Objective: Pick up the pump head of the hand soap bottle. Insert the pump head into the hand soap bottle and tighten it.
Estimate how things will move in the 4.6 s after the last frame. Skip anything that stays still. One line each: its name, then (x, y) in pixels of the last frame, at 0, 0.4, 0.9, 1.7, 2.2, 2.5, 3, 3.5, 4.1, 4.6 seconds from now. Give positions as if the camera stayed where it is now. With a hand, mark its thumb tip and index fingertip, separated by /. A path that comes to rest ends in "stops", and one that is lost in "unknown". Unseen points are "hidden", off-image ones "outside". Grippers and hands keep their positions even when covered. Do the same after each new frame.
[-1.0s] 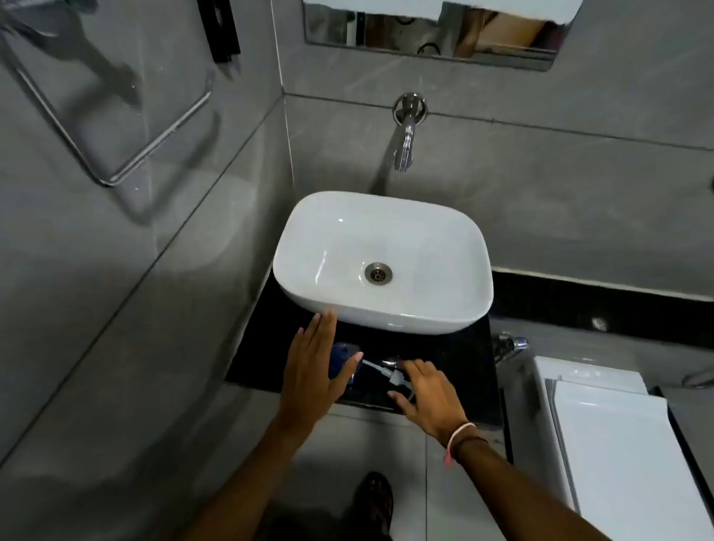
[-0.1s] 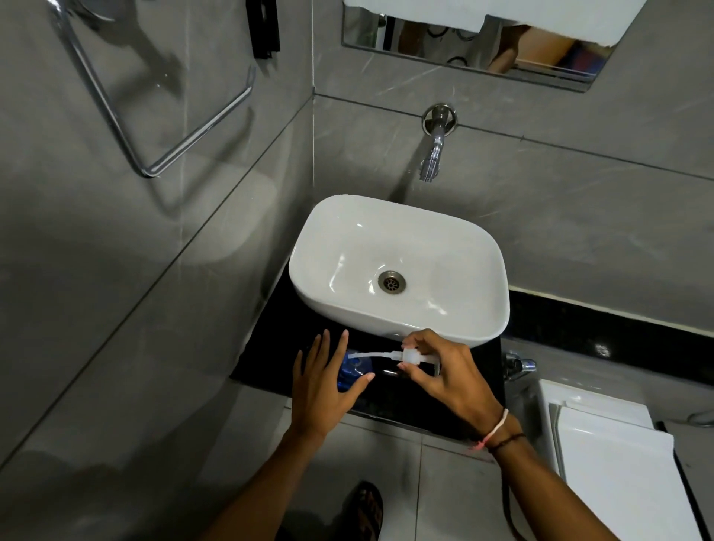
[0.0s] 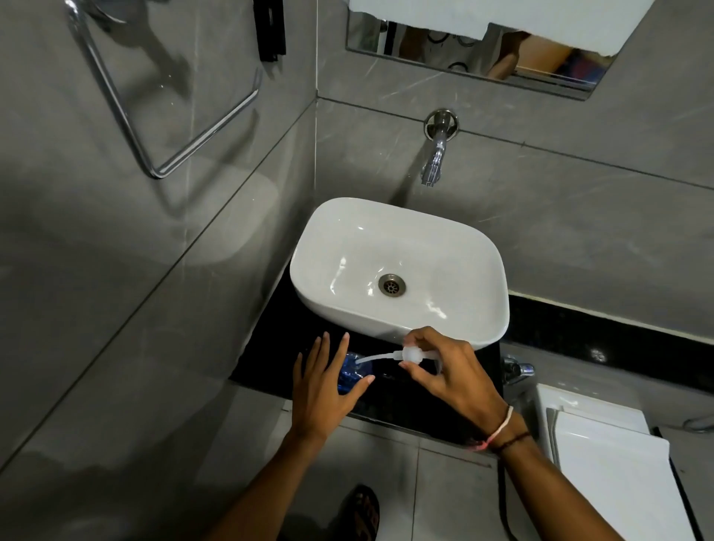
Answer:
white pump head: (411, 355) (356, 356) (361, 354) (360, 358) (357, 359) (357, 359) (357, 359) (356, 358) (353, 364) (356, 356)
left hand: (370, 378)/(343, 337) (369, 379)/(343, 346) (367, 377)/(343, 344) (362, 381)/(342, 347) (362, 381)/(344, 345) (362, 380)/(343, 344) (360, 388)/(343, 347) (359, 388)/(342, 349) (367, 378)/(342, 351) (360, 385)/(343, 349)
right hand: (402, 364)/(406, 346) (366, 364)/(354, 355) (350, 361)/(366, 353) (354, 380)/(362, 353) (347, 375)/(352, 347) (351, 371)/(353, 348) (353, 367)/(350, 353) (351, 365)/(353, 349) (341, 343)/(361, 338) (344, 367)/(375, 370)

